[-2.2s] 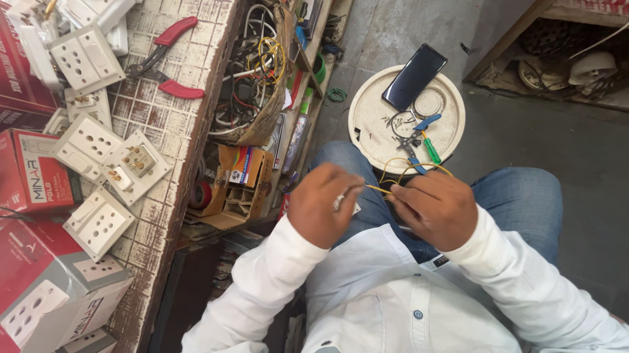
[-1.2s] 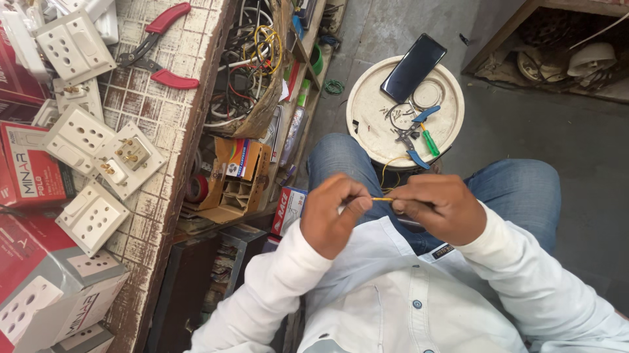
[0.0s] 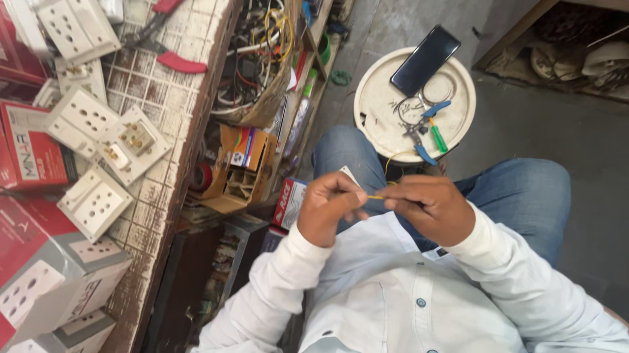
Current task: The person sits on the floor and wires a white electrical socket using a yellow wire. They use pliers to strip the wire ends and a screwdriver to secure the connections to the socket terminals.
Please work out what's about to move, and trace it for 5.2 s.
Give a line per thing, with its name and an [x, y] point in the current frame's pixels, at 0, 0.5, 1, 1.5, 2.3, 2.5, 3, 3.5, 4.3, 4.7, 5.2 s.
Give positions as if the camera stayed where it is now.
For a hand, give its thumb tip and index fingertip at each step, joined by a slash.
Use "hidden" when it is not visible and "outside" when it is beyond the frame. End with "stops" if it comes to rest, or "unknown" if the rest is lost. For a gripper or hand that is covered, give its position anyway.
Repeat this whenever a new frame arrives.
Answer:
white socket plate: [347, 176] [337, 191] [335, 186] [340, 187] [344, 185] [344, 186] [346, 187] [345, 188] [347, 187] [347, 185] [344, 181]
yellow wire: [375, 197] [360, 196] [347, 202] [396, 185] [395, 183] [395, 184] [397, 185] [395, 180] [395, 179] [395, 179] [389, 182]
green-handled screwdriver: [436, 134] [436, 134] [436, 134] [436, 134] [436, 134] [436, 134] [436, 134] [436, 134] [436, 134] [436, 134] [429, 121]
left hand: [362, 197]/[361, 198] [328, 203]/[326, 189] [334, 207]/[332, 205] [328, 209]/[328, 192] [337, 207]/[335, 197] [337, 206]/[339, 198] [338, 207]/[338, 200] [341, 210]/[336, 204] [341, 206]/[336, 201] [340, 205]/[335, 200] [339, 202]/[336, 195]
right hand: [388, 205]/[382, 195] [371, 201]/[369, 195] [360, 209]/[359, 204] [355, 216]/[356, 210] [360, 213]/[360, 209] [359, 214]/[360, 210] [358, 217]/[360, 212] [361, 206]/[359, 205] [360, 208]/[359, 203] [359, 208]/[358, 198] [426, 128]/[437, 116]

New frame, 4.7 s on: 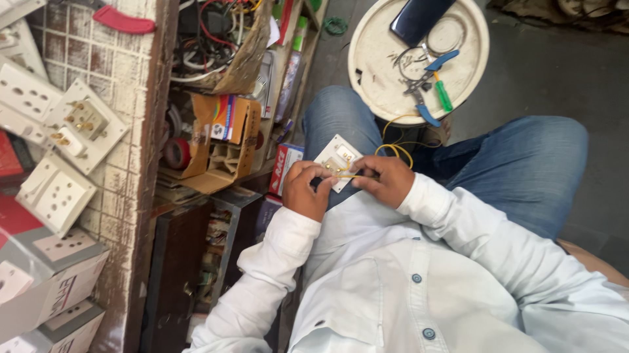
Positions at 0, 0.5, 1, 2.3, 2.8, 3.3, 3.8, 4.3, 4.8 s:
white socket plate: [339, 161] [336, 156] [320, 144] [320, 144] [318, 143] [320, 147] [335, 138] [333, 170] [333, 170]
yellow wire: [393, 150] [387, 154] [374, 152] [367, 150] [368, 140] [374, 150] [380, 140] [343, 137] [307, 124]
green-handled screwdriver: [441, 91] [434, 81] [444, 90] [303, 183] [301, 185] [413, 86] [434, 93] stops
left hand: [333, 181]/[328, 176] [333, 177]/[330, 170] [338, 164]/[329, 157] [335, 160]/[332, 153] [334, 162]/[330, 153] [333, 163]/[328, 156] [347, 155]/[334, 150] [335, 127]/[338, 137] [277, 123]/[299, 123]
right hand: [355, 184]/[353, 172] [430, 90]/[443, 74] [458, 88]/[462, 78] [357, 181]/[353, 165] [360, 180]/[361, 173] [437, 81]/[436, 87] [398, 146]/[384, 128] [345, 139]/[338, 127] [354, 151]/[350, 145]

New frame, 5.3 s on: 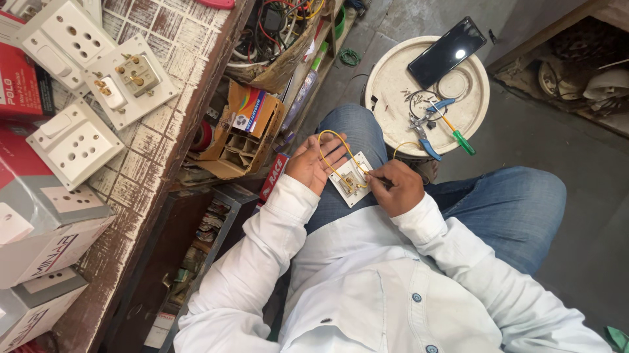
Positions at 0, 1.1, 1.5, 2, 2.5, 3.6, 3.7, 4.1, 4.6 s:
yellow wire: [335, 136] [395, 167] [385, 163] [375, 150] [364, 145] [375, 160] [377, 160] [375, 157] [380, 161]
blue-handled pliers: [425, 124] [421, 130] [422, 123] [437, 136] [391, 164] [392, 180] [393, 182] [392, 177] [402, 188]
left hand: [311, 137]/[329, 139] [369, 178]/[366, 176] [365, 172]/[366, 167] [359, 158]/[359, 155] [351, 153]/[351, 150] [367, 170]/[380, 152] [368, 167]/[378, 153] [372, 167]/[382, 151] [379, 172]/[391, 154]
right hand: [370, 178]/[372, 176] [432, 158]/[429, 134] [423, 142]/[429, 129] [463, 153]/[441, 148] [401, 180]/[387, 157] [405, 216]/[380, 188] [404, 215]/[383, 189] [405, 209]/[387, 168] [424, 222]/[389, 195]

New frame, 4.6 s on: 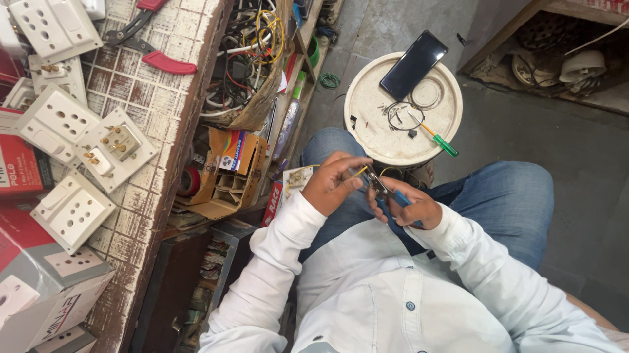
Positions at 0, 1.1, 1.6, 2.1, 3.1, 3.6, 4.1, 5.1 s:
white socket plate: [299, 180] [299, 180] [299, 180] [299, 180] [299, 180] [299, 180] [358, 174] [339, 190]
yellow wire: [360, 172] [383, 170] [371, 187] [374, 184] [367, 180] [346, 172] [347, 202] [330, 231]
blue-handled pliers: [384, 194] [414, 186] [406, 187] [405, 187] [397, 193] [400, 137] [411, 137] [411, 137]
left hand: [360, 182]/[369, 163] [376, 175]/[374, 168] [363, 173]/[372, 164] [366, 175]/[379, 163] [394, 186]/[363, 183] [362, 183]/[335, 197] [325, 184]/[337, 188] [320, 190]/[322, 186]
right hand: [408, 224]/[372, 202] [425, 226]/[388, 189] [406, 210]/[399, 161] [400, 202]/[398, 157] [395, 209]/[388, 170] [390, 162]/[403, 131] [361, 170]/[352, 155] [334, 179]/[327, 170]

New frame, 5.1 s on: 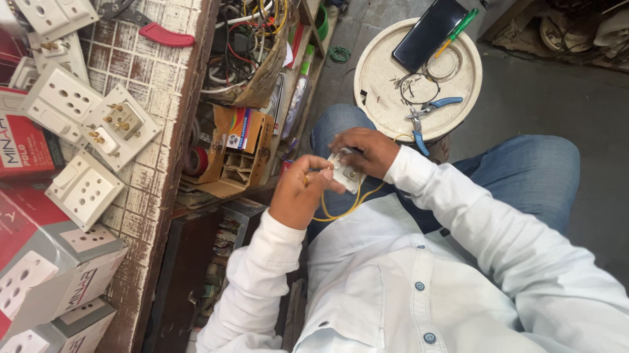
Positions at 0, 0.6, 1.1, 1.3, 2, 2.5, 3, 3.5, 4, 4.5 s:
white socket plate: [347, 171] [369, 166] [369, 166] [369, 166] [369, 166] [369, 166] [369, 166] [385, 153] [406, 164] [354, 168]
yellow wire: [339, 214] [344, 192] [359, 220] [352, 210] [359, 203] [358, 196] [359, 187] [366, 183] [377, 178] [400, 151]
left hand: [328, 171]/[330, 167] [330, 187]/[336, 177] [351, 215]/[351, 209] [351, 219]/[345, 201] [349, 207]/[346, 203] [349, 207]/[340, 197] [346, 168]/[338, 151] [376, 167]/[386, 131] [385, 176]/[404, 132] [364, 197]/[327, 177]
right hand: [343, 160]/[336, 151] [355, 199]/[353, 210] [375, 214]/[367, 213] [370, 208]/[367, 211] [370, 206]/[368, 207] [371, 199]/[367, 200] [381, 168]/[375, 160] [394, 159]/[386, 160] [408, 149]/[395, 155] [366, 176]/[366, 176]

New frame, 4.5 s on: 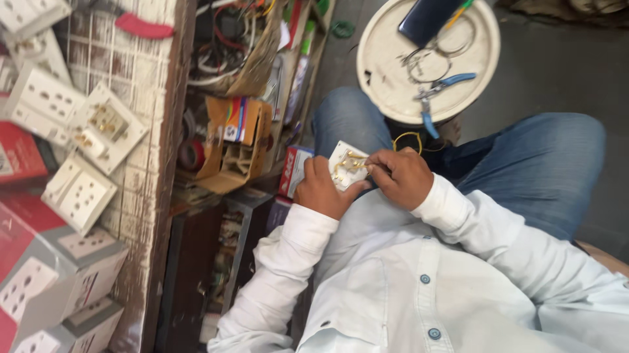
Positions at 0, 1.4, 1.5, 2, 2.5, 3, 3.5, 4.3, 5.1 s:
white socket plate: [348, 166] [361, 152] [365, 150] [366, 148] [358, 152] [343, 155] [342, 156] [367, 149] [307, 94]
yellow wire: [405, 139] [410, 136] [411, 136] [411, 134] [411, 133] [404, 134] [404, 135] [411, 133] [378, 127]
left hand: [368, 188]/[329, 169] [356, 181]/[338, 175] [353, 181]/[341, 172] [350, 179]/[344, 171] [353, 184]/[334, 159] [353, 184]/[339, 165] [342, 176]/[348, 168] [350, 176]/[349, 165] [337, 144]/[335, 133]
right hand: [370, 167]/[370, 166] [367, 168]/[363, 166] [367, 168]/[363, 165] [368, 167]/[360, 165] [365, 173]/[359, 166] [360, 172]/[354, 168] [357, 172]/[359, 163] [360, 171]/[362, 166] [480, 14]/[479, 7]

